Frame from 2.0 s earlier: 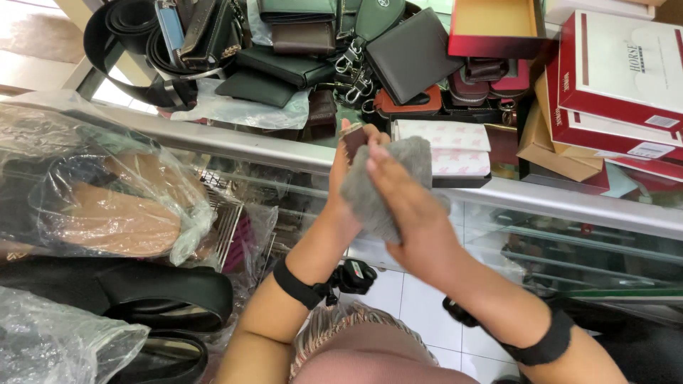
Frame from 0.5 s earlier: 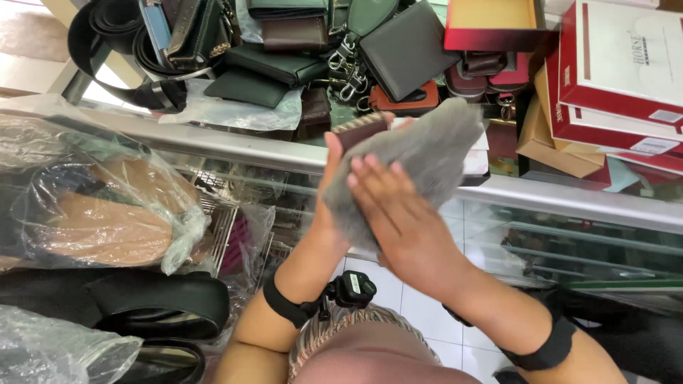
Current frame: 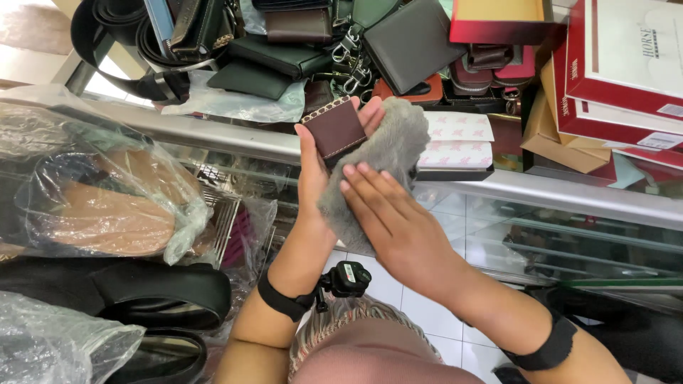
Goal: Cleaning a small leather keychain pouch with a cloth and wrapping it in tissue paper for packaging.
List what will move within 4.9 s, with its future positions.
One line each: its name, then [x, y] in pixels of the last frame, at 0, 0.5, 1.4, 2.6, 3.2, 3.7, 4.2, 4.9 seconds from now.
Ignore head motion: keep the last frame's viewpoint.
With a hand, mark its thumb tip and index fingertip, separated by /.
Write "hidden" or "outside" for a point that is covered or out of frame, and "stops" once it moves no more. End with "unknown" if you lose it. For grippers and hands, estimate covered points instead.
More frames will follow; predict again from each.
small brown leather keychain pouch: [337, 133] [340, 143] [314, 183] [363, 197] [346, 194] [376, 212] [376, 200] [423, 194]
grey patterned cleaning cloth: [379, 165] [371, 173] [368, 89] [370, 60] stops
white tissue paper with pink print: [454, 141] [454, 141] [454, 141] [426, 143] [439, 150] [444, 158] [434, 176] [441, 149]
black box base with white interior: [450, 169] [450, 169] [450, 169] [423, 155] [427, 134] stops
left hand: [293, 126]/[356, 98] [306, 141]/[367, 123] [276, 163]/[313, 147] [350, 164]/[380, 159] [327, 170]/[359, 132] [369, 184]/[416, 166] [361, 151]/[407, 158] [363, 150]/[408, 155]
right hand: [374, 222]/[346, 181] [377, 222]/[344, 176] [386, 49]/[389, 28] [439, 155]/[447, 107] [513, 135]/[506, 122] [497, 138]/[496, 122] [484, 165]/[488, 135] [433, 209]/[429, 179]

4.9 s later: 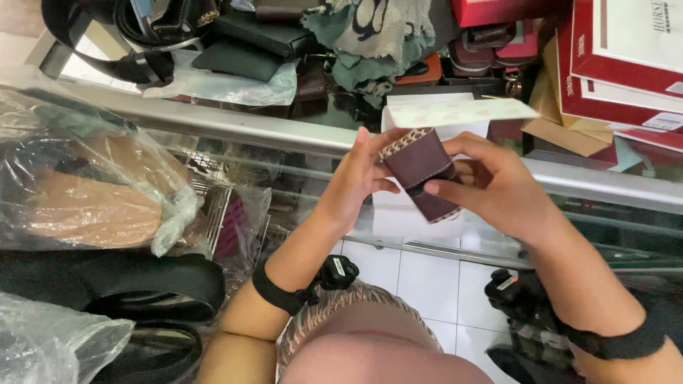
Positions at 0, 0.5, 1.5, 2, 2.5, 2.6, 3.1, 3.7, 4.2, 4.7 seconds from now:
white tissue paper with pink print: [443, 126] [445, 159] [439, 159] [440, 160] [440, 181] [439, 181] [436, 183] [431, 185] stops
left hand: [360, 130]/[407, 134] [408, 169]/[408, 133] [407, 167]/[401, 123] [409, 171]/[400, 114] [405, 164]/[400, 128] [405, 165]/[401, 125] [384, 133]/[404, 117] [410, 181]/[409, 139] [413, 179]/[411, 136] [412, 187]/[409, 145]
right hand: [434, 190]/[429, 159] [431, 180]/[434, 155] [464, 157]/[463, 139] [471, 140]/[465, 116] [458, 187]/[452, 156] [458, 196]/[450, 158] [454, 178]/[443, 155] [455, 179]/[443, 159] [449, 190]/[448, 134] [444, 188]/[448, 145]

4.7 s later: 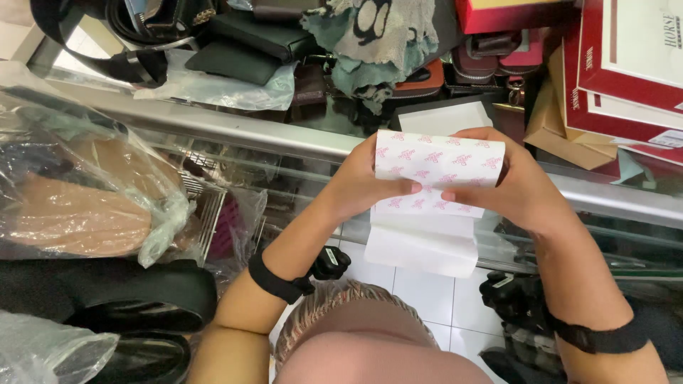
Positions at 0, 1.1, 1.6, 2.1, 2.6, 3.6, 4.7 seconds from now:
white tissue paper with pink print: [433, 187] [435, 186] [433, 187] [430, 188] [436, 197] [435, 106] [432, 127]
left hand: [416, 190]/[413, 146] [417, 190]/[426, 168] [409, 202]/[423, 165] [406, 197]/[429, 157] [408, 204]/[421, 133] [430, 191]/[395, 106] [416, 146]/[415, 132]
right hand: [448, 192]/[453, 149] [455, 188]/[456, 154] [463, 190]/[460, 158] [462, 214]/[445, 183] [459, 197]/[453, 172] [467, 100]/[466, 85] [457, 130]/[467, 109]

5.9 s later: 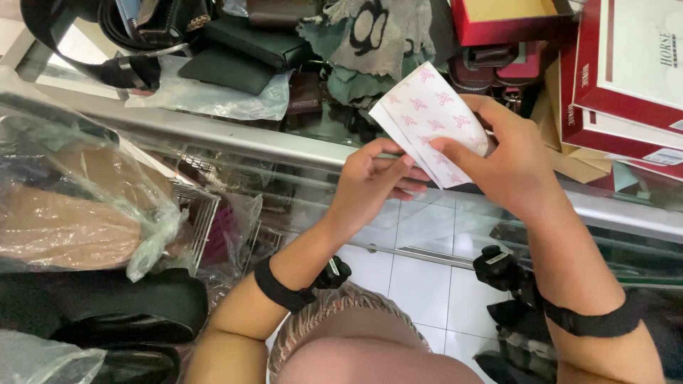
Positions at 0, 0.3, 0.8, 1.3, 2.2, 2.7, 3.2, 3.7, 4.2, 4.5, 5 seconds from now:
white tissue paper with pink print: [430, 125] [427, 134] [457, 123] [463, 145] [435, 162] [446, 165] [446, 169] hidden hidden hidden hidden
black box base with white interior: hidden hidden [458, 164] [452, 167] [444, 160] [452, 157] [448, 164] [404, 141] [441, 209] [439, 206] [434, 203]
red and black gradient box lid: [510, 17] [510, 17] [510, 17] [510, 17] [510, 17] [510, 17] [505, 23] [500, 167] [454, 151] stops
left hand: [408, 158]/[410, 154] [418, 159]/[410, 126] [443, 190]/[404, 115] [420, 184]/[407, 142] [423, 203]/[428, 159] [421, 198]/[428, 162] [419, 203]/[429, 164] [405, 211]/[415, 169] [399, 182]/[403, 159] [396, 173]/[380, 153] [390, 169]/[379, 164]
right hand: [436, 142]/[448, 108] [434, 157]/[436, 116] [470, 151]/[476, 99] [481, 152]/[473, 119] [453, 178]/[435, 147] [477, 70]/[493, 24] [502, 69]/[509, 35] [588, 143]/[578, 118] [506, 123]/[496, 118] [486, 129]/[488, 105] [462, 216]/[454, 129]

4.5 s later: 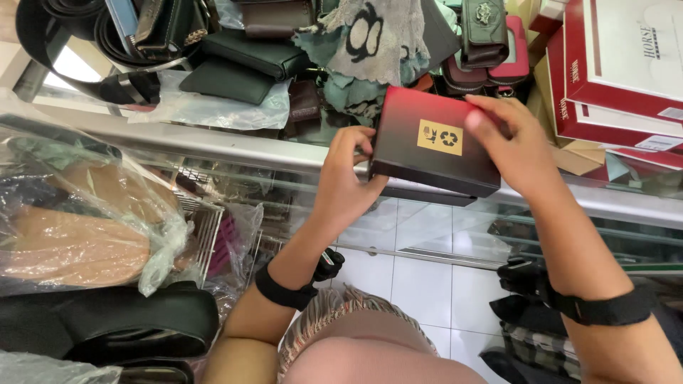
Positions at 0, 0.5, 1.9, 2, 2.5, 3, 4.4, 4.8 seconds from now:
black box base with white interior: [425, 190] [418, 192] [410, 177] [409, 176] [419, 183] [419, 183] [423, 179] hidden
red and black gradient box lid: [438, 140] [437, 143] [439, 126] [438, 126] [445, 130] [439, 133] stops
left hand: [386, 167]/[369, 148] [380, 163]/[369, 159] [386, 177]/[368, 120] [387, 177]/[370, 126] [391, 191]/[384, 83] [388, 185]/[398, 98] [401, 182]/[398, 123] [403, 184]/[400, 122]
right hand: [470, 121]/[471, 98] [452, 206]/[439, 122] [444, 191]/[432, 120] [444, 192]/[427, 117] [450, 196]/[427, 124] [444, 194]/[428, 133] [448, 194]/[452, 128] [454, 202]/[447, 144]

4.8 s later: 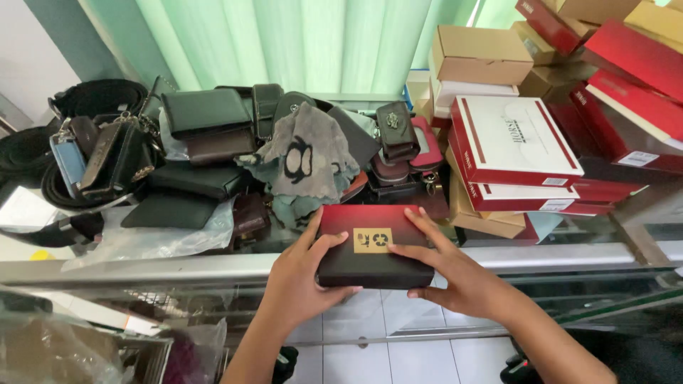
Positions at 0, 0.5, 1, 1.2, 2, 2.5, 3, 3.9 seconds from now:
red and black gradient box lid: [374, 244] [375, 238] [360, 240] [357, 240] [357, 242] [363, 252] [360, 233] [367, 226]
left hand: [358, 291]/[342, 236] [398, 292]/[380, 240] [395, 290]/[394, 237] [392, 290]/[391, 239] [355, 289]/[307, 233] [340, 294]/[309, 218] [346, 276]/[309, 224] [294, 245]/[287, 208]
right hand: [410, 299]/[388, 247] [422, 286]/[421, 217] [409, 289]/[405, 232] [409, 289]/[403, 233] [407, 237]/[408, 208] [407, 218]/[389, 216] [403, 256]/[392, 230] [425, 232]/[417, 200]

